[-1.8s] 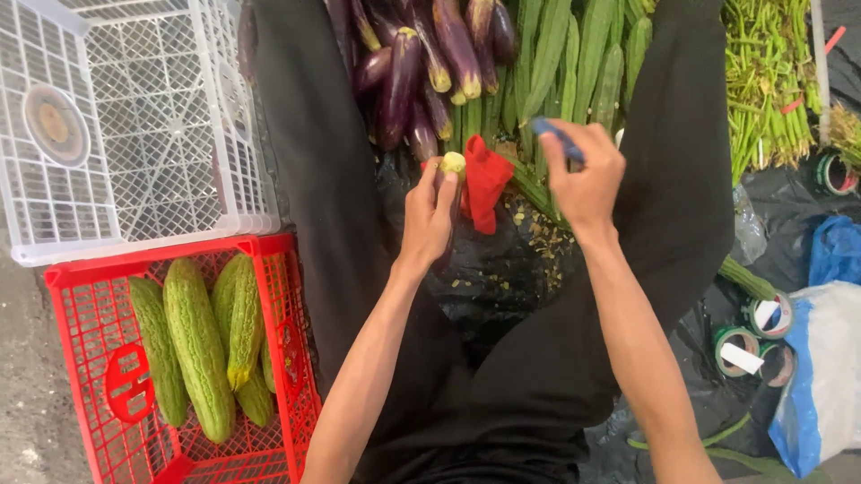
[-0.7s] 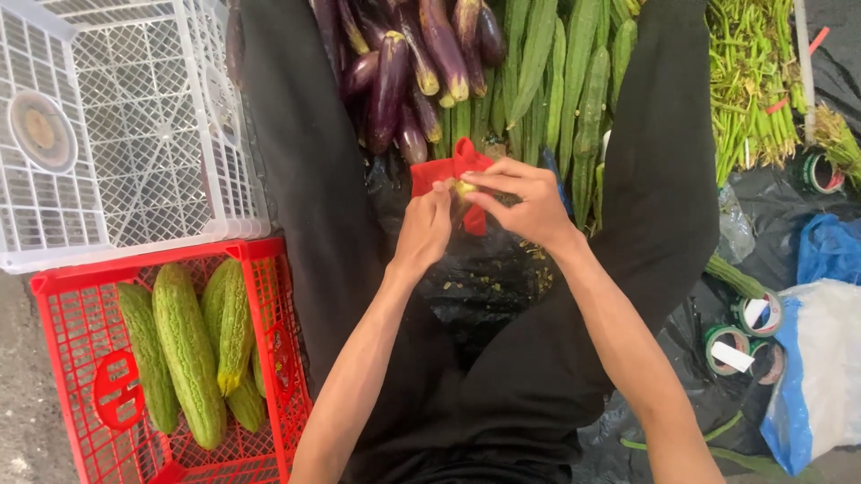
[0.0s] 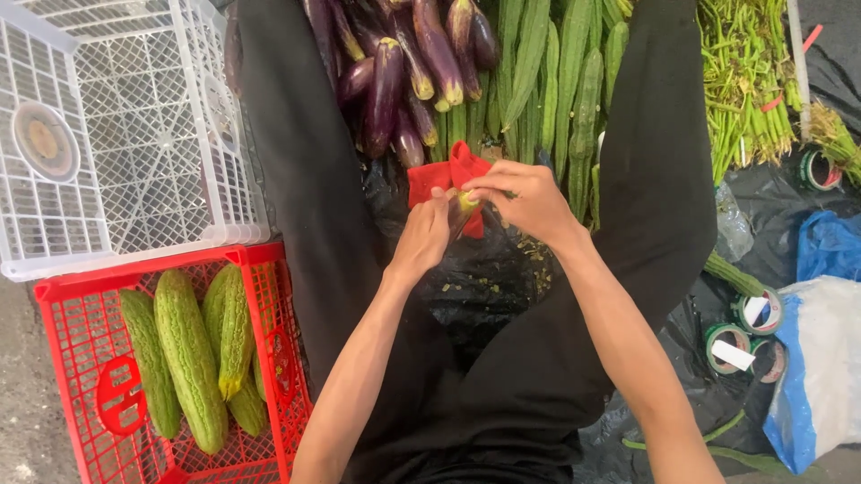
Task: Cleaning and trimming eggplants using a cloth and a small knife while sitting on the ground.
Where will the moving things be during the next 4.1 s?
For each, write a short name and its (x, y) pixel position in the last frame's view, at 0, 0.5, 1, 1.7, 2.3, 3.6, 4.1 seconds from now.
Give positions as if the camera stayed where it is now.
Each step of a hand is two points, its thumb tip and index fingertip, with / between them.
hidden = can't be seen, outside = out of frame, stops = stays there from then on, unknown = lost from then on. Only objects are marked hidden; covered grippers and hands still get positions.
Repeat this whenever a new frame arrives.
purple eggplant with trimmed pale stem: (459, 216) (455, 226) (460, 228) (450, 214) (441, 223) (442, 227) (457, 264)
red cloth: (453, 176) (453, 176) (453, 176) (453, 176) (462, 215) (506, 187) (400, 205)
left hand: (436, 185)/(468, 221) (420, 183)/(467, 197) (435, 188)/(467, 234) (461, 187)/(463, 199) (411, 179)/(456, 213) (408, 184)/(447, 163) (396, 177)/(446, 174)
right hand: (470, 194)/(468, 189) (479, 196)/(470, 184) (469, 191)/(472, 192) (495, 222)/(500, 209) (465, 208)/(480, 199) (435, 160)/(428, 133) (429, 188)/(413, 177)

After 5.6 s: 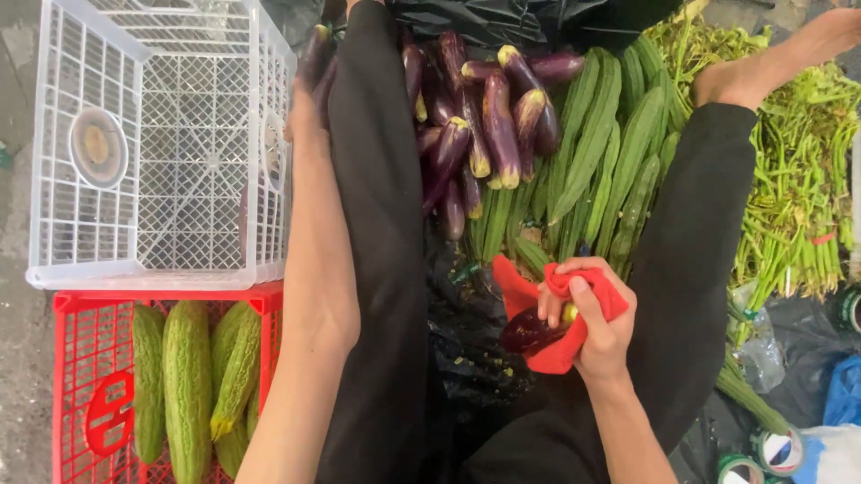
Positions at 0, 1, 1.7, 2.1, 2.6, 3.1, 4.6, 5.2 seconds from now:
purple eggplant with trimmed pale stem: (535, 329) (553, 332) (547, 293) (527, 295) (522, 282) (488, 270) (514, 269) (504, 273)
red cloth: (562, 312) (588, 336) (584, 309) (579, 314) (576, 268) (546, 287) (609, 238) (527, 252)
long slender purple eggplant: (313, 59) (379, 94) (432, 180) stops
curved purple eggplant: (326, 87) (446, 181) (763, 438) stops
left hand: (337, 68)/(319, 34) (362, 134)/(352, 144) (540, 312)/(528, 262) (537, 320)/(516, 271) (542, 309)/(503, 217) (509, 291)/(501, 261) (538, 296)/(528, 275) (522, 294)/(510, 266)
right hand: (573, 284)/(559, 275) (604, 287)/(580, 274) (629, 242)/(588, 242) (558, 262)/(545, 245) (539, 242)/(547, 223) (515, 258)/(514, 249) (648, 189)/(656, 185) (538, 244)/(523, 234)

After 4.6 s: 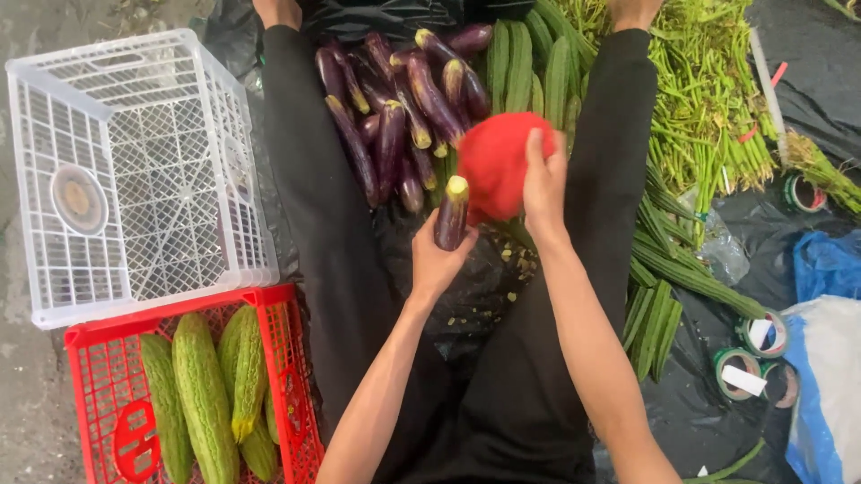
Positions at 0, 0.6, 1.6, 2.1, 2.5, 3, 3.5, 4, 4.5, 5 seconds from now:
purple eggplant with trimmed pale stem: (451, 219) (447, 228) (457, 238) (441, 226) (436, 230) (437, 228) (440, 231) (440, 228) (440, 227) (450, 235)
small blue knife: hidden hidden hidden hidden (537, 205) (534, 179) (472, 214) (469, 214) (472, 210) (496, 183)
red cloth: (502, 163) (444, 191) (431, 193) (429, 183) stops
left hand: (475, 237)/(464, 222) (465, 241)/(450, 221) (492, 253)/(478, 253) (468, 223)/(455, 237) (460, 220)/(454, 234) (463, 228)/(456, 239) (468, 235)/(457, 242) (467, 233)/(454, 234) (465, 235)/(455, 236) (471, 248)/(452, 227)
right hand: (522, 120)/(543, 124) (459, 189)/(449, 187) (472, 152)/(474, 169) (513, 195)/(518, 165) (544, 218)/(553, 200) (522, 182)/(529, 170) (454, 218)/(454, 191) (452, 218)/(457, 192) (457, 214)/(461, 193) (487, 174)/(507, 176)

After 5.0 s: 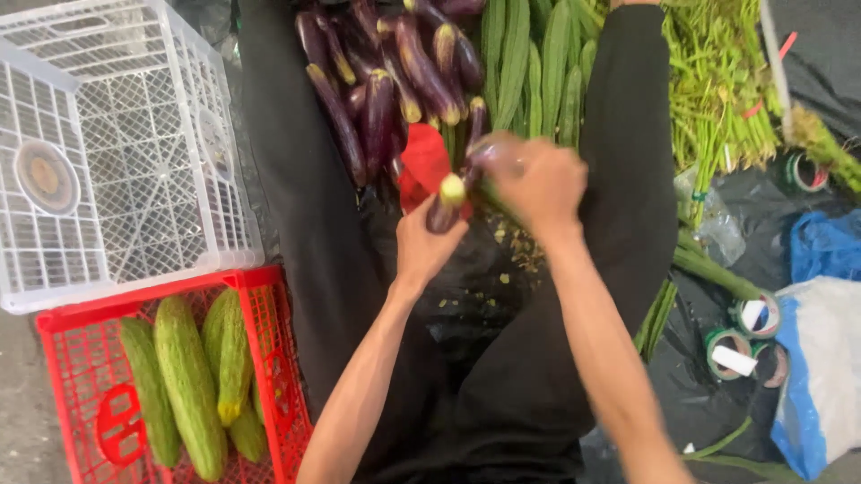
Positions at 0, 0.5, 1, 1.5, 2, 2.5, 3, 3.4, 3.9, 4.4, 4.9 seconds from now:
small blue knife: (495, 155) (501, 164) (493, 153) (520, 132) (546, 153) (545, 193) (542, 145) (518, 158) (490, 190) (485, 194) (479, 198)
left hand: (467, 226)/(447, 202) (462, 220)/(453, 210) (466, 210)/(451, 208) (469, 213)/(447, 201) (468, 212)/(449, 205) (462, 214)/(447, 202) (468, 211)/(447, 205) (474, 218)/(458, 216) (478, 231)/(466, 230) (465, 214)/(455, 218) (462, 218)/(454, 212)
right hand: (485, 145)/(506, 146) (480, 160)/(483, 150) (486, 149)/(480, 137) (529, 137)/(529, 131) (542, 133)/(544, 136) (572, 137)/(604, 84) (529, 131)/(541, 99) (505, 144)/(485, 131) (452, 209)/(445, 190) (478, 175)/(452, 149) (443, 208)/(459, 190)

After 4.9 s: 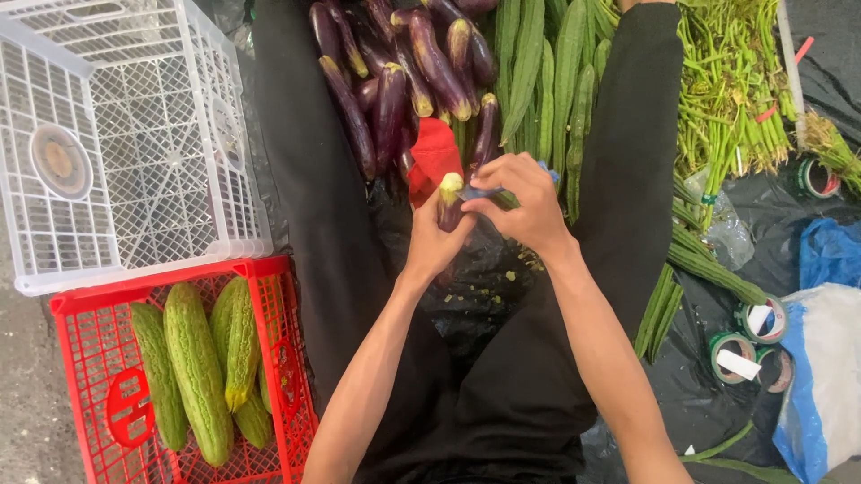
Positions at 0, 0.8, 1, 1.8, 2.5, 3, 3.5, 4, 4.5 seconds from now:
purple eggplant with trimmed pale stem: (449, 211) (455, 227) (454, 232) (453, 223) (452, 220) (456, 227) (456, 223) (443, 212) (446, 213)
small blue knife: (492, 196) (515, 174) (518, 157) (493, 205) (491, 201) (496, 201) (505, 195) (519, 179) (516, 158)
left hand: (474, 216)/(466, 209) (478, 241)/(471, 247) (480, 248)/(473, 254) (475, 234)/(471, 237) (473, 231)/(463, 229) (481, 243)/(470, 245) (479, 238)/(468, 236) (467, 221)/(456, 214) (468, 221)/(456, 218)
right hand: (456, 205)/(472, 188) (474, 170)/(487, 175) (485, 161)/(501, 160) (465, 218)/(477, 204) (465, 209)/(478, 199) (466, 222)/(473, 192) (470, 216)/(474, 202) (491, 188)/(500, 169) (518, 148)/(519, 138)

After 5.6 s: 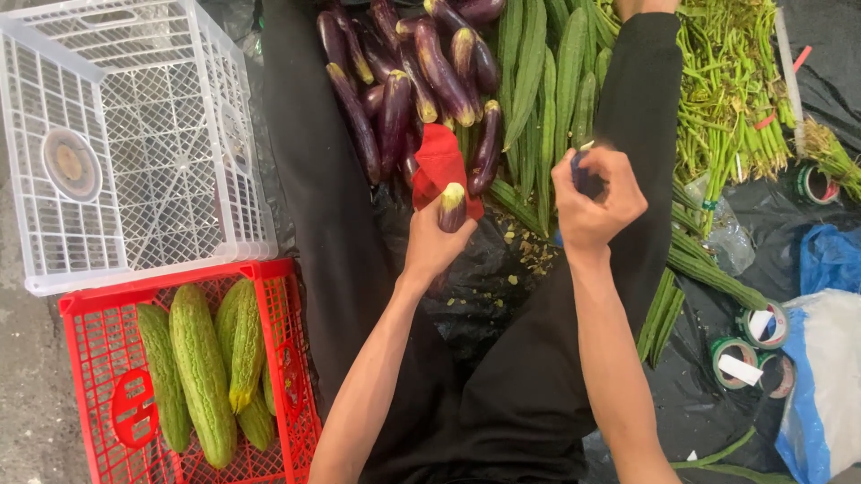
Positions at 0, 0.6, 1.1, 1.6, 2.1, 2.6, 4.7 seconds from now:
purple eggplant with trimmed pale stem: (452, 212) (451, 211) (456, 213) (443, 202) (454, 210) hidden (501, 251)
small blue knife: (581, 171) (525, 173) (481, 232) stops
red cloth: (440, 160) (440, 160) (440, 160) (442, 155) (514, 203) (512, 234) (521, 258)
left hand: (472, 221)/(460, 217) (471, 220)/(462, 214) (478, 226)/(467, 214) (465, 209)/(452, 202) (481, 214)/(470, 209) (520, 248)/(510, 232) (510, 262)/(510, 244)
right hand: (574, 148)/(579, 167) (500, 164)/(521, 113) (461, 194)/(449, 164) (470, 170)/(465, 159) (540, 208)/(528, 202) (481, 236)/(486, 198) (553, 224)/(541, 253)

